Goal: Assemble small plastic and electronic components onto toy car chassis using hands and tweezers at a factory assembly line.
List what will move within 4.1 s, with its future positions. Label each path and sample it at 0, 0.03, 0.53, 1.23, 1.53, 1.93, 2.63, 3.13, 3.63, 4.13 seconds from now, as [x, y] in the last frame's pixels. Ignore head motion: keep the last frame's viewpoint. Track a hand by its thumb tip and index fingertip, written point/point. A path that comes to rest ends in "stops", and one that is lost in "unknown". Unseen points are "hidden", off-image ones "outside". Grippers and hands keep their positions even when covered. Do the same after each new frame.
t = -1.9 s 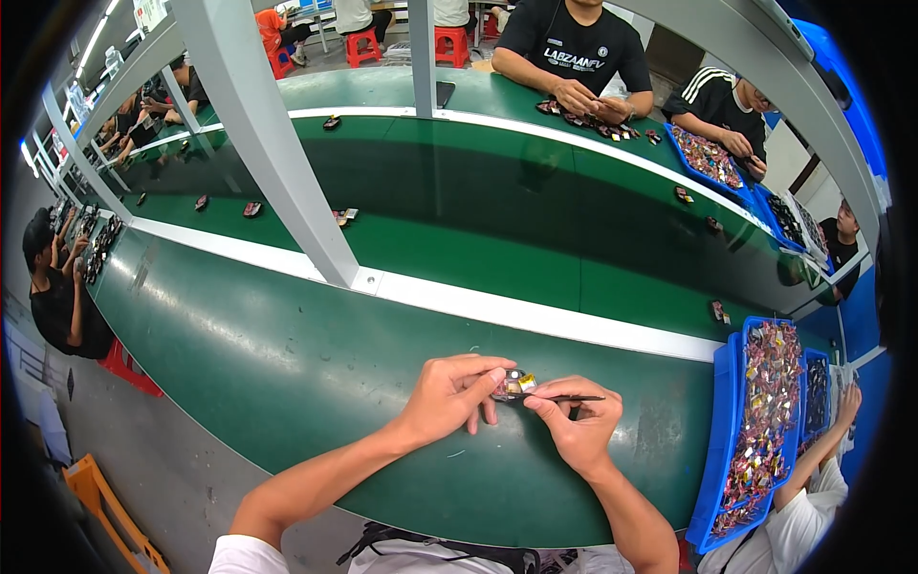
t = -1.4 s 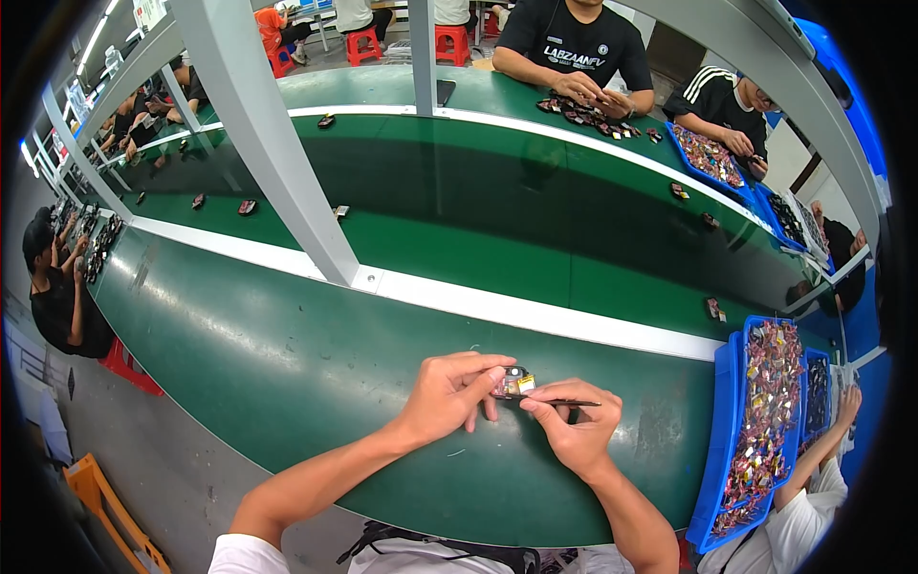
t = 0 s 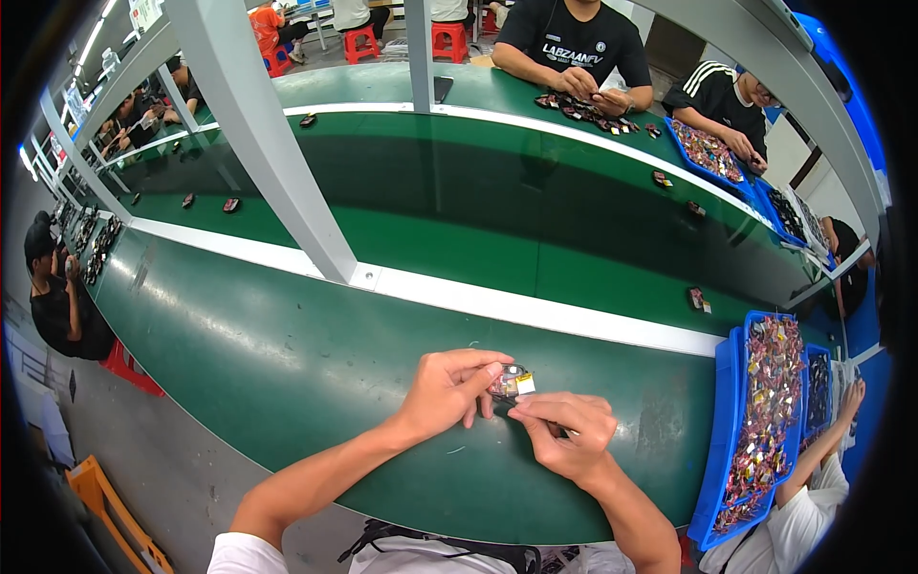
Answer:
black tweezers: [548, 420] [547, 420] [539, 423] [523, 396] [520, 396] [520, 403] [515, 397] [537, 385] [551, 385] [543, 388]
black chassis with circuit board and battery: [511, 382] [510, 382] [518, 381] [429, 226] [395, 219] stops
black chassis with circuit board and battery: [697, 298] [697, 298] [697, 298] [697, 298] [697, 298] [682, 297] [657, 296] [503, 358] [502, 382] [503, 383]
left hand: [497, 368]/[510, 363] [498, 369]/[510, 363] [508, 378]/[513, 363] [432, 218]/[427, 210] [513, 196]/[501, 188] [658, 281]/[654, 265] [618, 280]/[608, 279] [480, 340]/[476, 340] [493, 375]/[492, 368] [493, 380]/[493, 369]
right hand: [520, 406]/[527, 406] [519, 407]/[525, 407] [519, 408]/[522, 413] [502, 391]/[511, 388] [503, 391]/[513, 388] [502, 393]/[515, 380] [496, 398]/[506, 392] [511, 395]/[518, 385] [525, 388]/[535, 384] [519, 390]/[529, 384]

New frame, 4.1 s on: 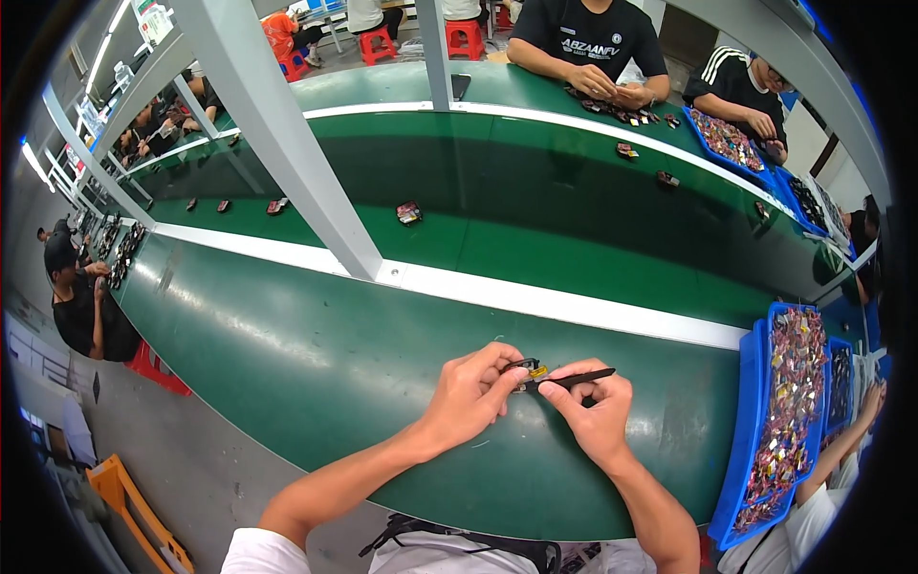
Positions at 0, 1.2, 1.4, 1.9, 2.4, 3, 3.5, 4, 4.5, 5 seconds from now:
black tweezers: [569, 380] [576, 390] [575, 391] [578, 390] [573, 392] [568, 397] [566, 411] [560, 425] [559, 424] [574, 384]
black chassis with circuit board and battery: [529, 375] [536, 380] [533, 377] [539, 376] [534, 377] [529, 377] [531, 381] [531, 386] [526, 385] [519, 261]
left hand: [520, 373]/[519, 362] [521, 369]/[533, 367] [521, 368]/[533, 362] [521, 369]/[533, 360] [517, 367]/[531, 360] [516, 363]/[527, 358] [517, 365]/[531, 362] [524, 378]/[530, 367] [521, 379]/[526, 368] [521, 255]/[517, 255]
right hand: [545, 383]/[555, 376] [549, 390]/[557, 385] [547, 391]/[556, 386] [549, 391]/[557, 384] [545, 391]/[555, 384] [541, 396]/[552, 388] [538, 401]/[547, 401] [537, 408]/[535, 410] [534, 408]/[533, 410] [549, 383]/[563, 376]

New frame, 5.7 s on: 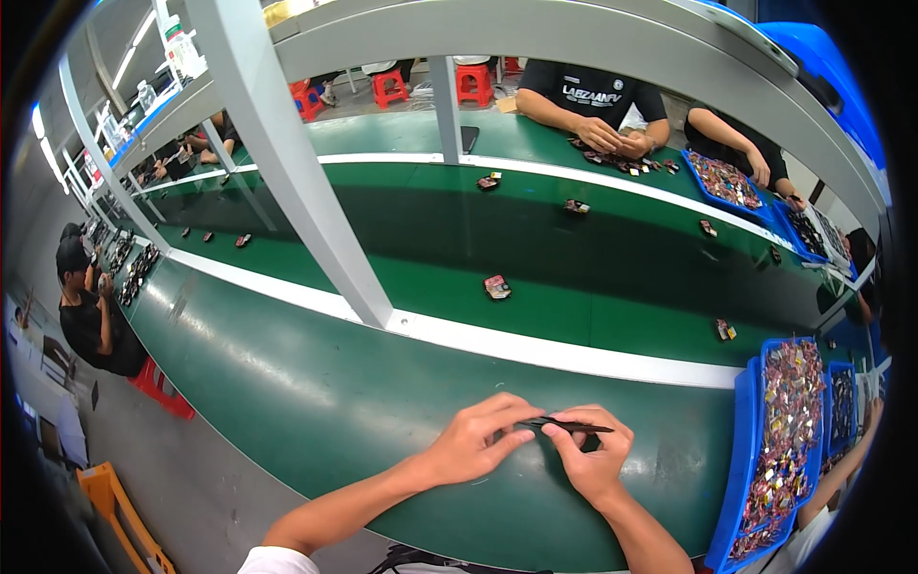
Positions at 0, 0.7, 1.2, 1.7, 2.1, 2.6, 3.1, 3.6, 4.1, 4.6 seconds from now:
black tweezers: [567, 426] [559, 437] [556, 437] [555, 436] [555, 436] [555, 437] [556, 437] [555, 439] [558, 440] [550, 412]
left hand: [527, 430]/[539, 416] [518, 436]/[524, 426] [516, 434]/[524, 427] [516, 435]/[524, 425] [514, 434]/[525, 424] [511, 433]/[522, 426] [513, 434]/[523, 425] [511, 434]/[522, 428] [512, 435]/[523, 428] [489, 380]/[500, 355]
right hand: [547, 426]/[559, 418] [538, 438]/[549, 431] [538, 437]/[547, 429] [537, 437]/[546, 428] [538, 437]/[546, 428] [536, 437]/[545, 429] [537, 437]/[544, 429] [536, 438]/[544, 431] [537, 439]/[545, 431] [534, 415]/[543, 407]

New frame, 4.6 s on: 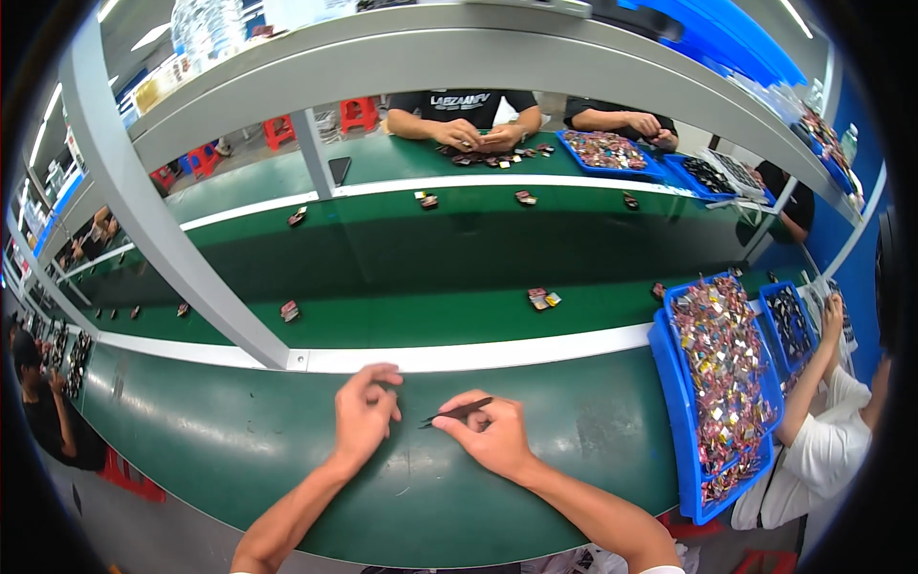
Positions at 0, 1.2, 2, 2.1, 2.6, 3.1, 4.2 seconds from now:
black tweezers: [458, 412] [459, 413] [494, 412] [489, 420] [486, 417] [491, 409] [484, 429]
black chassis with circuit board and battery: [541, 298] [478, 337] [402, 411] [405, 411] [405, 409] [414, 415] [412, 417]
left hand: [395, 394]/[400, 368] [467, 321]/[471, 319] [428, 409]/[433, 398] [430, 410]/[435, 399] [432, 414]/[435, 402] [437, 419]/[438, 408] [434, 413]/[445, 408]
right hand: [442, 418]/[449, 408] [440, 422]/[449, 413] [474, 417]/[485, 410] [469, 423]/[478, 416] [468, 420]/[476, 413] [469, 417]/[473, 414] [462, 431]/[469, 426]

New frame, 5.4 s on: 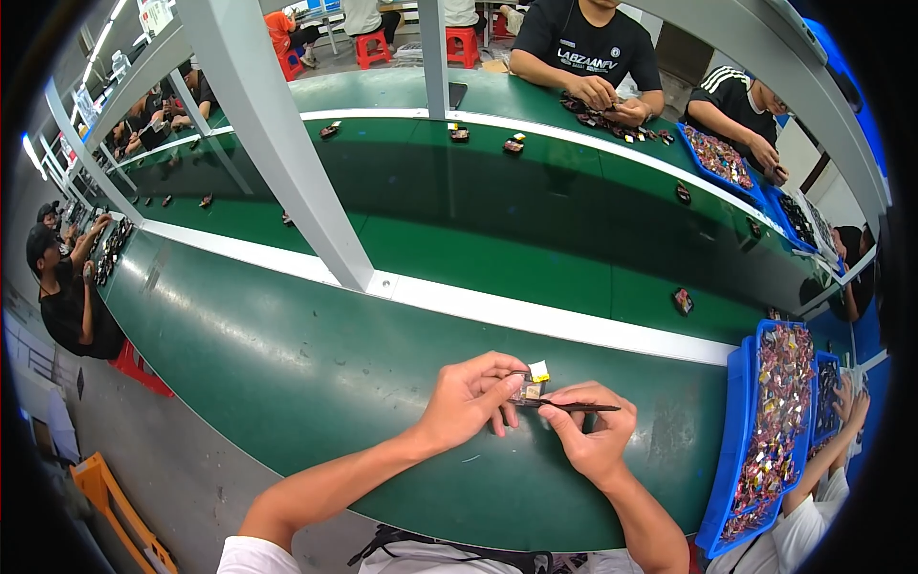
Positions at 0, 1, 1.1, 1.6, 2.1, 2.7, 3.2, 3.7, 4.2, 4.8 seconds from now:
black tweezers: [568, 406] [566, 426] [564, 424] [569, 423] [566, 424] [560, 424] [570, 421] stops
right hand: [543, 406]/[555, 399] [541, 418]/[548, 423] [540, 415]/[550, 420] [549, 415]/[552, 415] [547, 417]/[549, 416] [545, 416]/[547, 415] [550, 413]/[550, 411] stops

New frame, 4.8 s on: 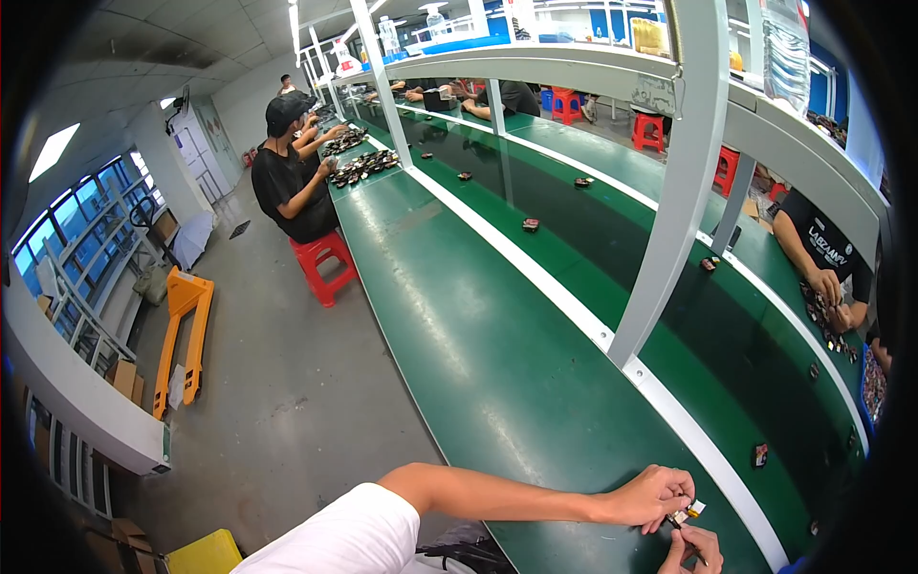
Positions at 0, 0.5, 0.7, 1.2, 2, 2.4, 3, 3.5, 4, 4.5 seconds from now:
black tweezers: [688, 542] [689, 541] [688, 541] [689, 542] [682, 533] [676, 526] [669, 524] [710, 522] [699, 527] [711, 527]
black chassis with circuit board and battery: [684, 512] [684, 511] [684, 511] [684, 513] [746, 427] [751, 389] [739, 382] stops
black chassis with circuit board and battery: [759, 455] [759, 455] [759, 455] [759, 455] [759, 455] [759, 455] [747, 434] [761, 478] [750, 516] [745, 525]
left hand: [683, 500]/[684, 501] [677, 505]/[683, 501] [676, 505]/[682, 501] [680, 504]/[683, 503] [690, 405]/[693, 402] [693, 336]/[686, 326] [723, 400]/[715, 399] [712, 434]/[710, 428] [705, 486]/[710, 481] [701, 490]/[708, 486]
right hand: [680, 532]/[686, 529] [681, 532]/[686, 529] [680, 532]/[686, 529] [681, 533]/[686, 529] [669, 522]/[683, 523] [665, 518]/[675, 520] [661, 517]/[669, 520] [710, 512]/[701, 511] [679, 513]/[699, 501] [697, 510]/[696, 513]

